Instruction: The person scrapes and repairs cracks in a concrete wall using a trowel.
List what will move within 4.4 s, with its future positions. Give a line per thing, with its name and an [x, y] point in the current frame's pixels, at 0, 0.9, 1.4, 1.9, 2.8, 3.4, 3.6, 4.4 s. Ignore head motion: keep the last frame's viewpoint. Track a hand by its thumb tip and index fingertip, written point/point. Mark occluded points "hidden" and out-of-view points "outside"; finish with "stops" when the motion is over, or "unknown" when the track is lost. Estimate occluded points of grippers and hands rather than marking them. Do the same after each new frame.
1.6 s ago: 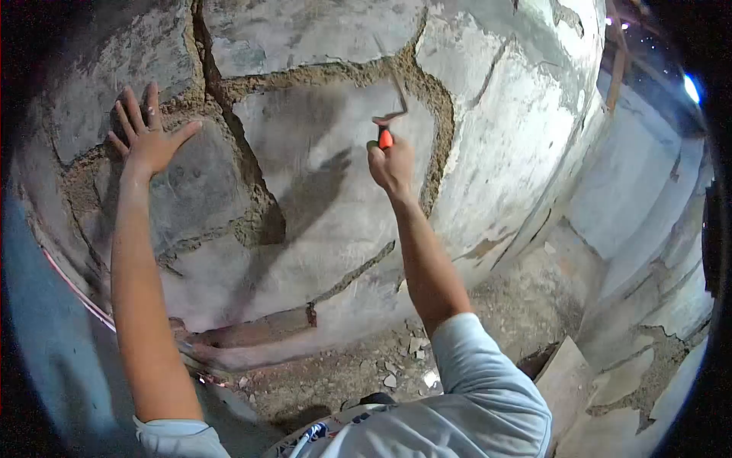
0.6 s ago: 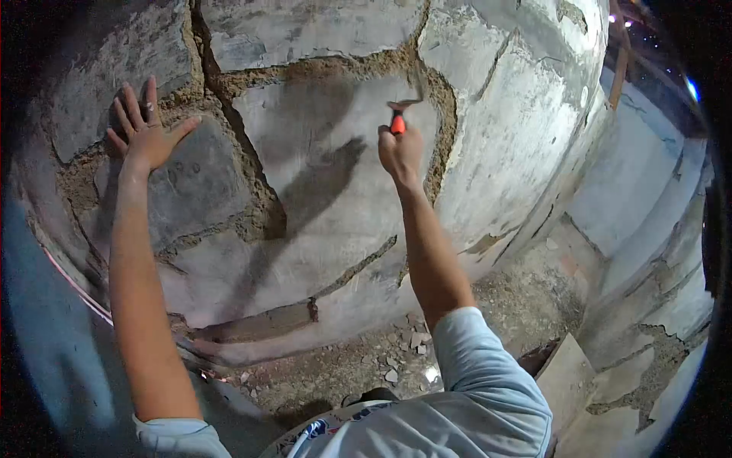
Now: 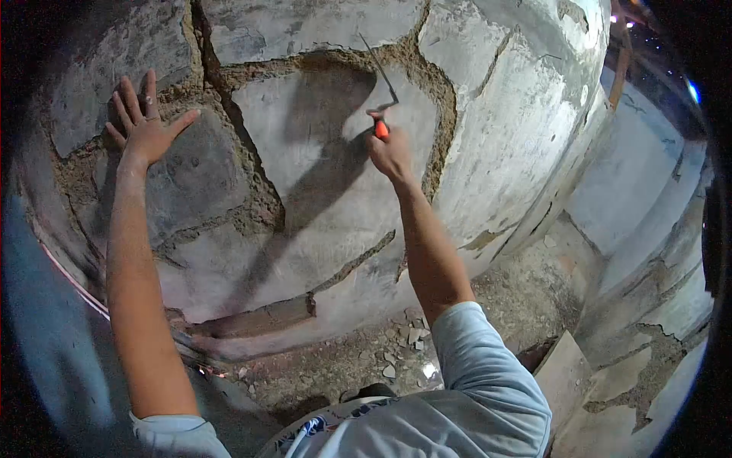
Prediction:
pointed steel trowel with orange handle: [391, 95] [421, 81] [403, 97] [357, 103] [390, 88] [352, 98] [394, 90] [387, 104]
right hand: [375, 137]/[376, 136] [370, 122]/[380, 108] [356, 123]/[361, 116] [355, 129]/[360, 125] [350, 131]/[353, 124] [337, 134]/[335, 125] [335, 127]/[342, 119] [330, 132]/[332, 128]

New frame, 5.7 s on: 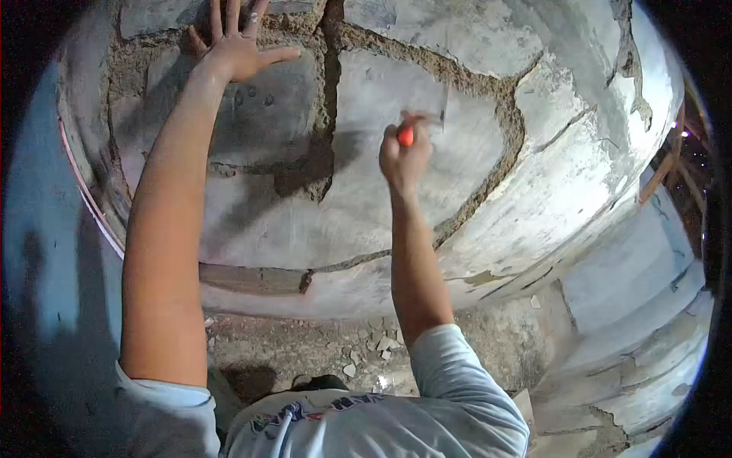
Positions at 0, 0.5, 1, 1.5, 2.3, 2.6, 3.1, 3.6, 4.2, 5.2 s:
pointed steel trowel with orange handle: [440, 111] [442, 103] [453, 105] [486, 124] [482, 125] [446, 102] [466, 116] [487, 164] [416, 104] [467, 146]
right hand: [396, 130]/[399, 131] [398, 136]/[400, 138] [394, 134]/[399, 129] [401, 128]/[407, 131] [401, 132]/[405, 127] [393, 134]/[398, 139] [387, 127]/[390, 129] [392, 126]/[392, 132] [375, 129]/[377, 141] [377, 125]/[384, 134]

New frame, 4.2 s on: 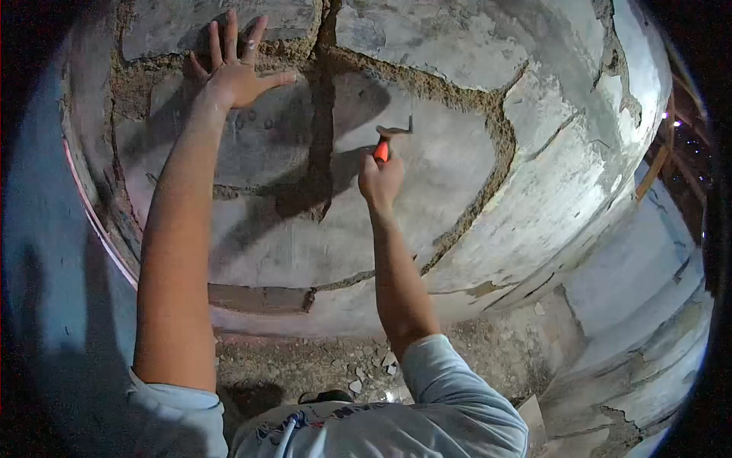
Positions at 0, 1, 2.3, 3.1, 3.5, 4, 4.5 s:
pointed steel trowel with orange handle: [408, 123] [458, 161] [413, 110] [417, 111] [409, 116] [421, 151] [474, 125]
right hand: [370, 149]/[373, 160] [372, 145]/[379, 153] [368, 148]/[376, 155] [373, 151]/[377, 149] [374, 152]/[379, 142] [405, 197]/[406, 188] [464, 162]/[456, 162]

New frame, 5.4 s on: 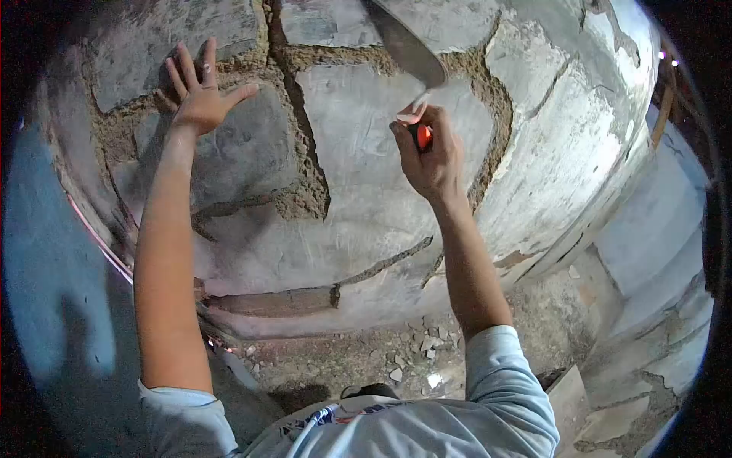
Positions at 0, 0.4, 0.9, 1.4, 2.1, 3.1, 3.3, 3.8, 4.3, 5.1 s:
pointed steel trowel with orange handle: [423, 69] [375, 104] [422, 85] [389, 147] [378, 128] [417, 137] [394, 90] [419, 132] [375, 95] [404, 82]
right hand: [396, 126]/[408, 116] [358, 138]/[365, 136] [349, 123]/[355, 134] [334, 129]/[341, 134] [341, 137]/[349, 143] [339, 134]/[346, 143] [339, 130]/[346, 138] [330, 134]/[338, 142] [335, 138]/[342, 137] [333, 129]/[343, 137]

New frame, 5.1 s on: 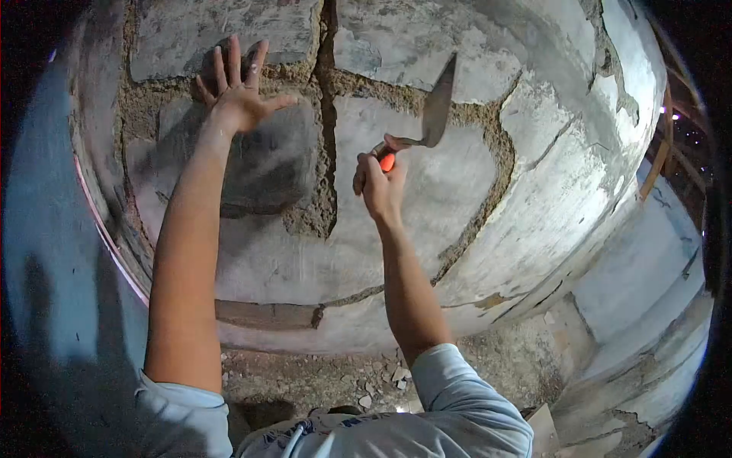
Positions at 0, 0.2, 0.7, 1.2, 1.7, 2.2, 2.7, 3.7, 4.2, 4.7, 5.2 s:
pointed steel trowel with orange handle: [432, 126] [434, 176] [392, 132] [426, 147] [399, 129] [452, 144] [406, 137] [418, 275] [443, 392] [440, 408] [428, 397]
right hand: [362, 157]/[369, 165] [364, 150]/[372, 162] [356, 161]/[364, 169] [355, 160]/[359, 166] [364, 164]/[369, 165] [376, 164]/[378, 173] [368, 165]/[372, 169] [371, 285]/[373, 288] [420, 400]/[420, 402] [414, 383]/[412, 387] [421, 406]/[419, 407]

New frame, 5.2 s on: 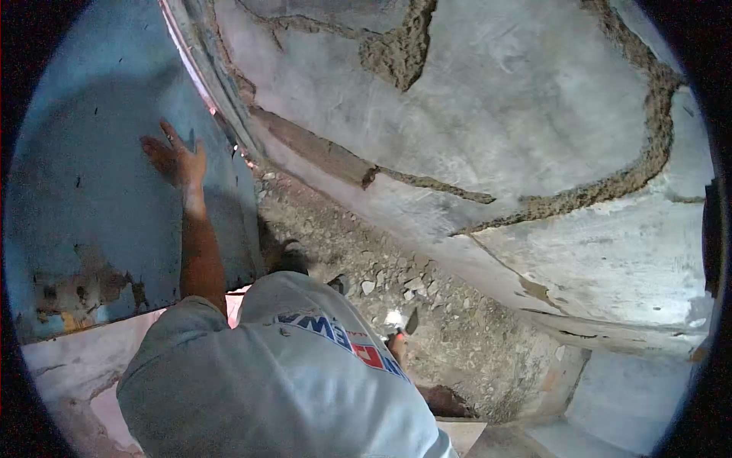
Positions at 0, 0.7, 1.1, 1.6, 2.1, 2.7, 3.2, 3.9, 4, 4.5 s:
pointed steel trowel with orange handle: [409, 326] [355, 278] [391, 121] [535, 3] outside [555, 3] hidden hidden [656, 71] hidden
left hand: [197, 133]/[161, 121] [213, 4]/outside unknown
right hand: [396, 329]/[394, 329] [338, 280]/[338, 280] [357, 158]/[366, 157] [489, 35]/[494, 43] outside [516, 17]/[535, 20] outside/[504, 1] [509, 15]/[525, 12] outside [504, 33]/[523, 26]

